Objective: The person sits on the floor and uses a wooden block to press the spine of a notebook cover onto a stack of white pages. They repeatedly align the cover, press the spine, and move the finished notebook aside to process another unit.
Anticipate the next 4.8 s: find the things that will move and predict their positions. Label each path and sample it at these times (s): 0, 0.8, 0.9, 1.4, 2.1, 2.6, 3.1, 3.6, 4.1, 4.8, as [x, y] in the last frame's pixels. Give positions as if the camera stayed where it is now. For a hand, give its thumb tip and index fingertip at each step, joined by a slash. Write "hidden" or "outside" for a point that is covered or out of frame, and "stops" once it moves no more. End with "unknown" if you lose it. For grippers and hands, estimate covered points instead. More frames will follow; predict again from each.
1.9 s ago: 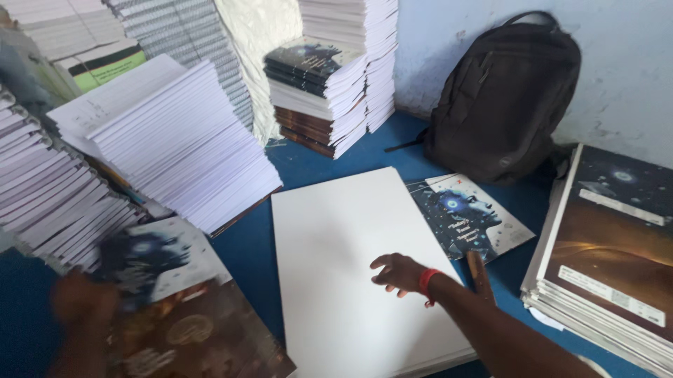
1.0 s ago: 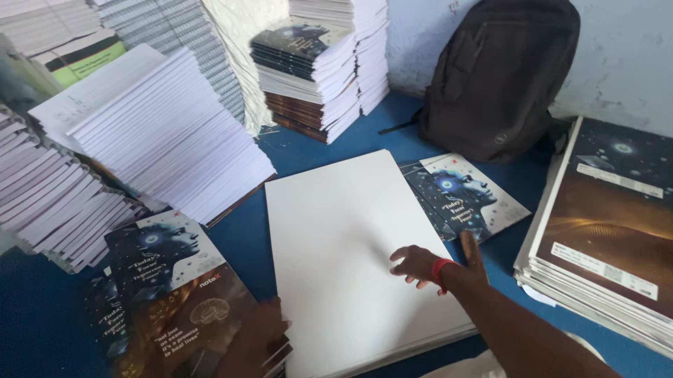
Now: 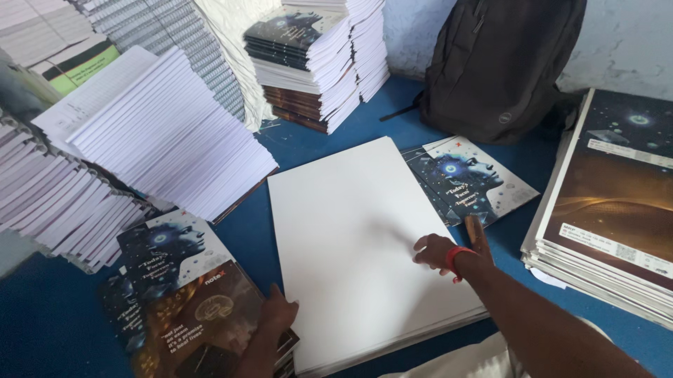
notebook cover sheet with white inside and power symbol print: [360, 244] [360, 244] [360, 244] [360, 244] [360, 244] [361, 242] [363, 242] [369, 237] [375, 234] [388, 228]
left hand: [295, 302]/[271, 287] [293, 295]/[270, 287] [296, 298]/[273, 289] [308, 305]/[286, 310] [299, 287]/[280, 292] [292, 286]/[281, 290] [290, 294]/[282, 290] [296, 301]/[289, 301] [295, 291]/[275, 280] [293, 290]/[271, 279]
right hand: [416, 261]/[417, 250] [436, 246]/[443, 240] [432, 244]/[445, 238] [420, 255]/[447, 242] [433, 240]/[451, 226] [443, 241]/[451, 228] [448, 234]/[448, 224] [444, 218]/[454, 210] [451, 217]/[464, 213] [464, 215]/[475, 210]

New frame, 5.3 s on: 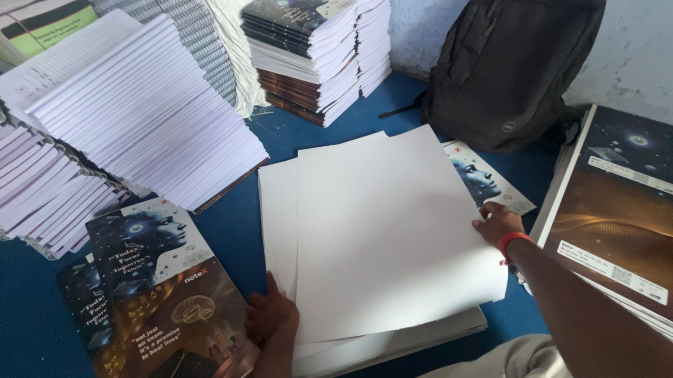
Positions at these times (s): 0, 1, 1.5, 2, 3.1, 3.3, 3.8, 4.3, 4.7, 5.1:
notebook cover sheet with white inside and power symbol print: [389, 229] [380, 227] [363, 246] [339, 234] [333, 240] stops
left hand: [283, 291]/[267, 273] [293, 269]/[287, 270] [304, 266]/[302, 264] [304, 264]/[303, 260] [308, 263]/[304, 269] [309, 264]/[304, 269] [311, 264]/[305, 269] [308, 263]/[303, 267] [307, 267]/[300, 268] [321, 269]/[317, 258]
right hand: [474, 222]/[481, 216] [465, 205]/[468, 198] [401, 213]/[409, 214] [328, 262]/[329, 206] [319, 272]/[323, 227] [318, 273]/[324, 228] [320, 274]/[325, 230] [334, 280]/[325, 231] [334, 284]/[325, 239] [334, 283]/[325, 237]

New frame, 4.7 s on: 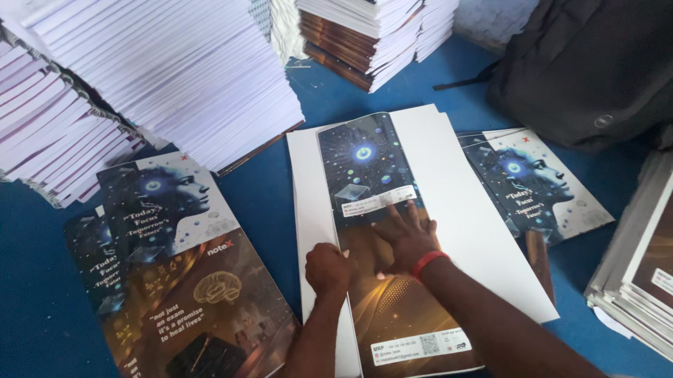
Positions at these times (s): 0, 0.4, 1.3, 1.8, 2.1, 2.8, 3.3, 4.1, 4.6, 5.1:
brown wooden block: [538, 265] [538, 265] [542, 264] [545, 261] [528, 225] [417, 217] [411, 227] [437, 280] [440, 293] [456, 325]
left hand: [349, 256]/[340, 257] [365, 261]/[362, 248] [369, 282]/[365, 244] [369, 280]/[366, 242] [369, 281]/[365, 243] [365, 272]/[369, 230] [362, 249]/[366, 228] [361, 255]/[368, 228] [363, 269]/[369, 227] [371, 288]/[375, 230]
right hand: [380, 282]/[373, 227] [381, 281]/[372, 225] [531, 255]/[546, 250] [530, 257]/[544, 274] [525, 240]/[514, 219] [413, 230]/[400, 212] [416, 236]/[403, 227] [432, 272]/[420, 270] [442, 288]/[433, 286] [460, 319]/[437, 313]

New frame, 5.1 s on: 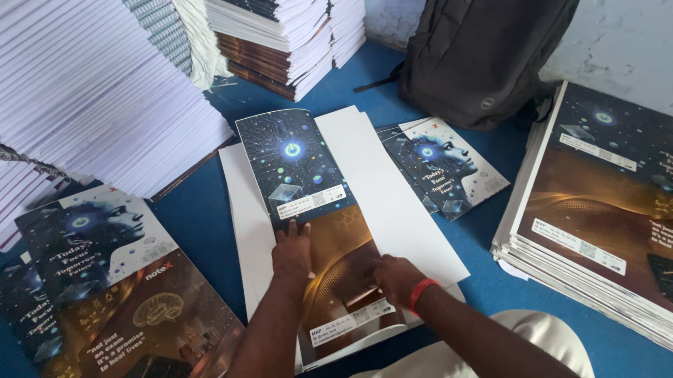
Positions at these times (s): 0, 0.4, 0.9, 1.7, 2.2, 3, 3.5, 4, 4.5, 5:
brown wooden block: [373, 289] [378, 298] [379, 309] [393, 325] [386, 328] [363, 248] [354, 230] [348, 219] [344, 214] [342, 209]
left hand: [309, 276]/[307, 223] [311, 273]/[306, 223] [310, 273]/[305, 221] [310, 259]/[302, 226] [341, 277]/[307, 246] [338, 301]/[312, 241] stops
right hand: [386, 287]/[367, 286] [392, 294]/[374, 295] [394, 301]/[372, 302] [405, 314]/[390, 316] [398, 322]/[384, 318] [374, 279]/[357, 248] [362, 263]/[346, 230] [355, 245]/[341, 218] [352, 238]/[336, 213] [344, 230]/[333, 206]

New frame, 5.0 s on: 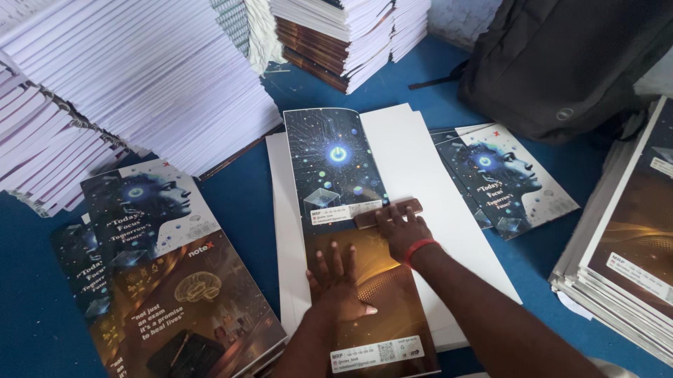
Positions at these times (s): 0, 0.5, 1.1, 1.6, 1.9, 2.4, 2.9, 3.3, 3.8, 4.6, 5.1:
brown wooden block: [388, 214] [387, 211] [384, 207] [384, 204] [382, 200] [381, 193] [375, 189] [375, 183] [373, 180] [373, 175] [372, 173]
right hand: [388, 237]/[379, 210] [391, 234]/[378, 207] [386, 231]/[376, 205] [383, 227]/[375, 201] [385, 228]/[374, 198] [382, 224]/[371, 191] [376, 214]/[367, 185] [375, 211]/[364, 181] [376, 207]/[363, 177] [376, 204]/[363, 172] [377, 199]/[363, 169]

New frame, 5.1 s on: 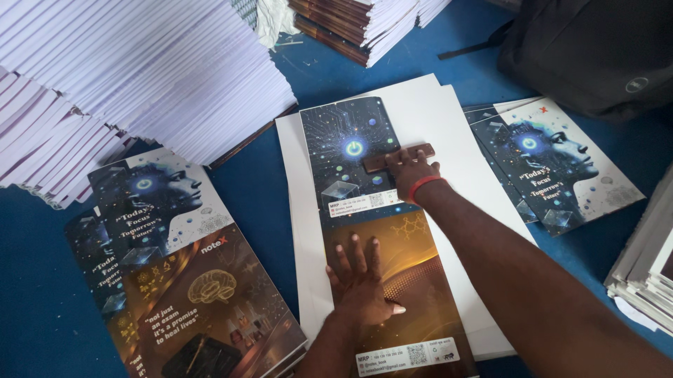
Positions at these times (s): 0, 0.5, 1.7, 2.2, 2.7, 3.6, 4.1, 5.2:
brown wooden block: [399, 159] [398, 154] [396, 145] [396, 140] [395, 134] [394, 124] [390, 118] [405, 160]
right hand: [404, 187]/[388, 153] [402, 183]/[386, 150] [399, 171]/[384, 141] [398, 166]/[386, 137] [395, 159]/[383, 131] [393, 149]/[383, 119] [391, 142]/[380, 114] [410, 172]/[400, 160]

